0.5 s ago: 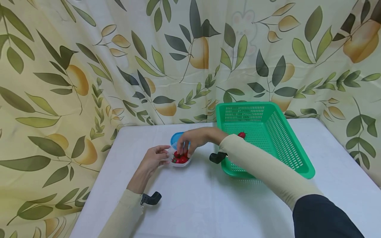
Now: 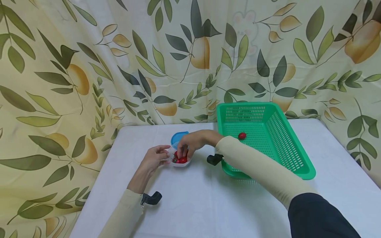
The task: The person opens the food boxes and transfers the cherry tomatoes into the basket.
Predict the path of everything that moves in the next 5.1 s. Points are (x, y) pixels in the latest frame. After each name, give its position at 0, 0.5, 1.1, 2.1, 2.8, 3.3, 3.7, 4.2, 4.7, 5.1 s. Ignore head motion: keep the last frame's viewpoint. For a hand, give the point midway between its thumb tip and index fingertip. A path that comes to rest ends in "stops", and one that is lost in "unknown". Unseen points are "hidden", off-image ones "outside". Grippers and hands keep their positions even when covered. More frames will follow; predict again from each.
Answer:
red cherry tomato: (183, 159) (183, 158) (182, 158) (184, 152) (191, 150) (199, 147) (207, 144) (216, 141) (226, 139) (235, 136)
right hand: (190, 159) (190, 160) (189, 160) (191, 154) (198, 151) (204, 149) (212, 147) (222, 143) (232, 140) (241, 138)

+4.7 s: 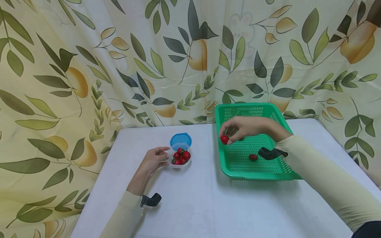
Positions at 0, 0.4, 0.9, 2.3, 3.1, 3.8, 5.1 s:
red cherry tomato: (224, 139) (233, 137) (240, 136) (234, 162) (234, 162) (234, 162) hidden
right hand: (231, 141) (239, 139) (246, 138) (245, 137) (216, 139) (196, 147) (184, 160)

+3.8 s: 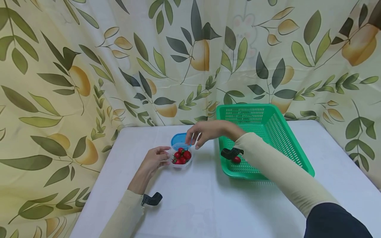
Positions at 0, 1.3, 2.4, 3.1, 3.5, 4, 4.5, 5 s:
red cherry tomato with green stem: (183, 160) (183, 160) (182, 161) (183, 160) (183, 159) (182, 158) (184, 156) (187, 154)
right hand: (197, 146) (185, 160) (186, 162) (187, 161) (188, 161) (189, 158) (189, 156) (193, 155)

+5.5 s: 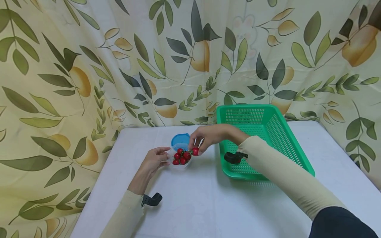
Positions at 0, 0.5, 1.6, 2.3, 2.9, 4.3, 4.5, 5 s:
red cherry tomato with green stem: (195, 151) (204, 147) (226, 140) (238, 138) (247, 138) (238, 142) stops
right hand: (200, 152) (209, 148) (231, 141) (244, 139) (252, 138) (230, 138) (223, 139) (207, 143)

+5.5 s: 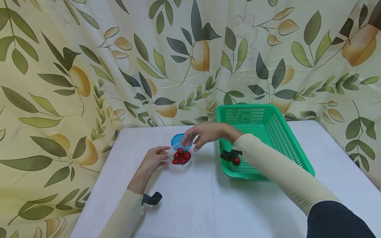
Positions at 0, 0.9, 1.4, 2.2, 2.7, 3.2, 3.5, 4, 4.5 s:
red cherry tomato: (180, 151) (180, 151) (179, 154) (178, 158) (178, 159) (178, 156) (179, 154) (184, 150) (191, 147)
right hand: (195, 147) (185, 156) (182, 157) (185, 161) (184, 163) (185, 157) (186, 155) (190, 152) (197, 148)

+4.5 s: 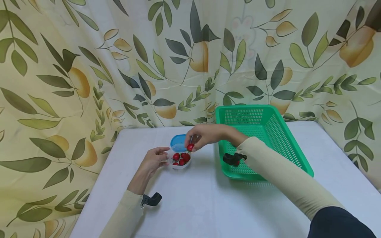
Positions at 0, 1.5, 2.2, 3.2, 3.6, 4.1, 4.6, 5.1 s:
red cherry tomato: (190, 147) (227, 138) (244, 136) (244, 157) (244, 157) hidden hidden hidden
right hand: (196, 149) (233, 140) (250, 138) (245, 137) (231, 138) (212, 139) (197, 145) (188, 150)

